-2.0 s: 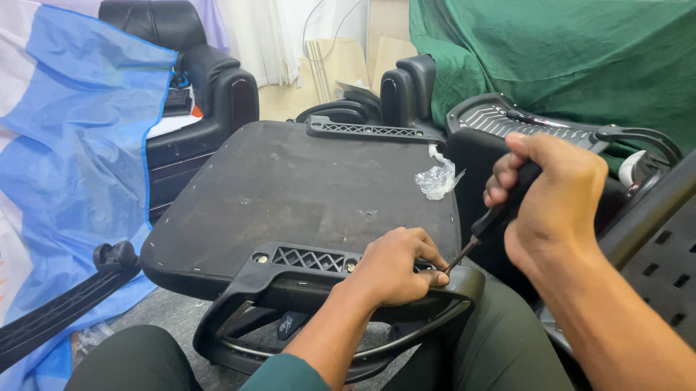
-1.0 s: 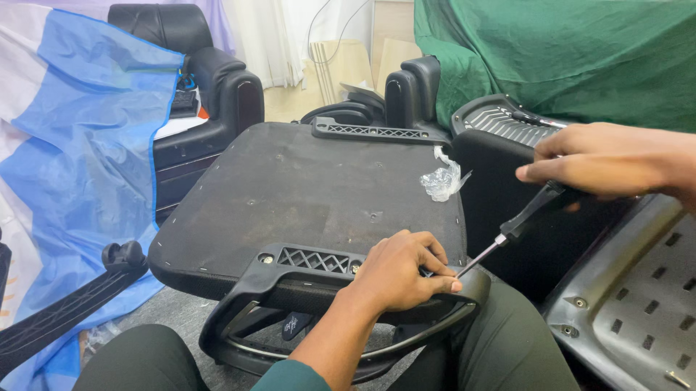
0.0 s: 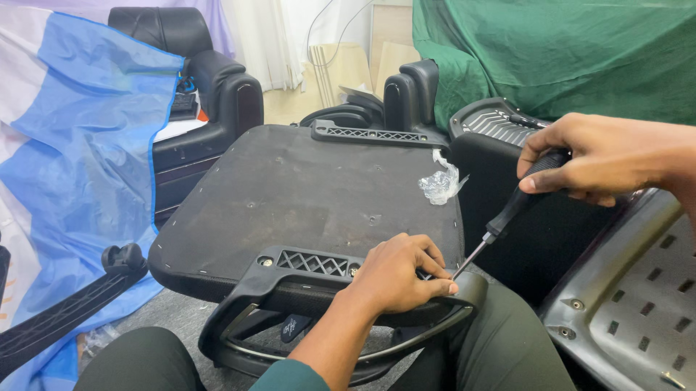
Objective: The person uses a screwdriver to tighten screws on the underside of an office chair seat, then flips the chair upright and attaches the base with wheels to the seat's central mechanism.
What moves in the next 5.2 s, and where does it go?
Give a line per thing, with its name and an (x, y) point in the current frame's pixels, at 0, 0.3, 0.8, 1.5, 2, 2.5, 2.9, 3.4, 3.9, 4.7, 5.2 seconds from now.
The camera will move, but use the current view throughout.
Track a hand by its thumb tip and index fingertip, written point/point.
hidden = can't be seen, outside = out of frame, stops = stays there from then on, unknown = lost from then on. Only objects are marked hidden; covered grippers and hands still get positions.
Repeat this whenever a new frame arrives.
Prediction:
black-handled screwdriver: (507, 215) (511, 220) (516, 221) (518, 221) (510, 221) (522, 230) (512, 222) stops
right hand: (522, 193)/(536, 185) (521, 176)/(544, 192) (533, 177)/(548, 188) (536, 176)/(564, 187) (509, 201)/(518, 189) (534, 184)/(551, 195) (532, 190)/(549, 195) (527, 177)/(539, 184) (537, 164)/(562, 175) (549, 150)/(540, 182) (531, 176)/(588, 206)

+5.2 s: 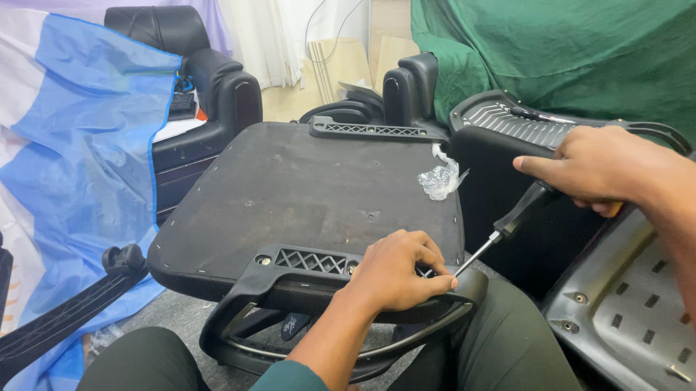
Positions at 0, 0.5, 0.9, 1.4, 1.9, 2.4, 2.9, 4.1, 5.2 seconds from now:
black-handled screwdriver: (514, 217) (514, 214) (510, 215) (513, 214) (515, 218) (501, 212) (477, 201) (370, 189) (360, 170)
black office chair seat with armrests: (315, 209) (315, 209) (315, 209) (315, 209) (315, 209) (315, 209) (320, 209) (324, 200) (299, 188)
left hand: (454, 286)/(444, 280) (455, 286)/(443, 279) (455, 288)/(445, 279) (455, 288)/(444, 281) (455, 287)/(444, 281) (449, 286)/(444, 259) (259, 250)/(252, 244) (286, 244)/(279, 247) (344, 232)/(348, 223)
right hand: (528, 169)/(586, 198) (534, 163)/(563, 179) (517, 160)/(554, 185) (514, 191)/(529, 181) (530, 184)/(562, 194) (511, 174)/(536, 177) (482, 175)/(495, 157) (375, 175)/(385, 153) (358, 151)/(371, 129)

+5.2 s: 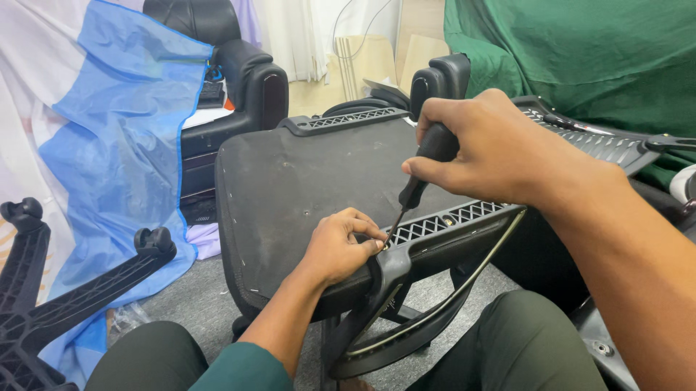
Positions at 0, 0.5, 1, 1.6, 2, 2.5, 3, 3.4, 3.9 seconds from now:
black-handled screwdriver: (413, 189) (403, 187) (402, 185) (399, 191) (410, 190) (406, 187) (410, 188) stops
left hand: (379, 247)/(384, 237) (385, 250)/(384, 238) (388, 254)/(384, 240) (389, 254)/(386, 240) stops
right hand: (414, 169)/(428, 145) (390, 164)/(406, 147) (389, 159)/(401, 144) (373, 172)/(372, 147) (399, 148)/(442, 160) (376, 161)/(418, 152) (401, 145)/(447, 156) (402, 166)/(414, 153) (408, 154)/(442, 160)

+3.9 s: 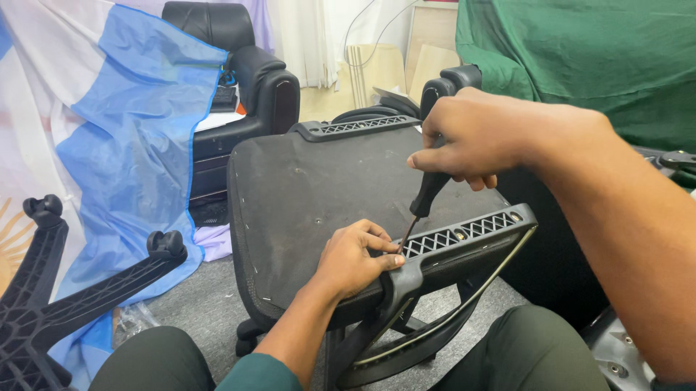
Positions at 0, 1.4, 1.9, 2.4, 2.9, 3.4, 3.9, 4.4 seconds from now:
black-handled screwdriver: (424, 198) (423, 199) (413, 198) (412, 210) (411, 206) (418, 205) (411, 214) (416, 203)
right hand: (422, 161)/(456, 168) (411, 119)/(440, 151) (397, 130)/(397, 145) (416, 111)/(417, 159) (392, 123)/(421, 169) (416, 109)/(423, 149) (392, 141)/(429, 176) (409, 131)/(421, 156)

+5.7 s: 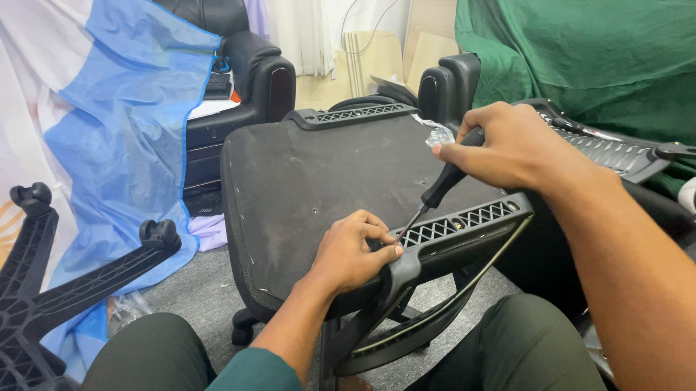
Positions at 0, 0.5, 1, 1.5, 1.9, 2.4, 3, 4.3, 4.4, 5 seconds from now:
black-handled screwdriver: (439, 189) (450, 194) (458, 197) (466, 207) (464, 203) (466, 206) (460, 203) (460, 202) stops
right hand: (438, 154)/(464, 149) (447, 157)/(470, 167) (473, 167)/(474, 176) (484, 173)/(499, 195) (478, 169)/(490, 186) (480, 170)/(496, 194) (476, 162)/(492, 186) (482, 166)/(486, 178) (473, 165)/(480, 172) (470, 160)/(480, 169)

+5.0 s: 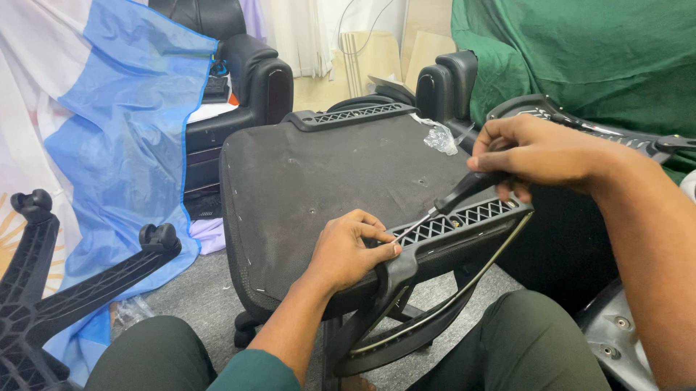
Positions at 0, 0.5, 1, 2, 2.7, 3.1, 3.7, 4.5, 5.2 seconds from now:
right hand: (465, 158)/(476, 167) (477, 164)/(481, 171) (471, 161)/(487, 175) (476, 167)/(479, 165) (462, 159)/(472, 164) (464, 159)/(482, 175) (467, 159)/(482, 174) (458, 157)/(477, 165) (456, 152)/(479, 164)

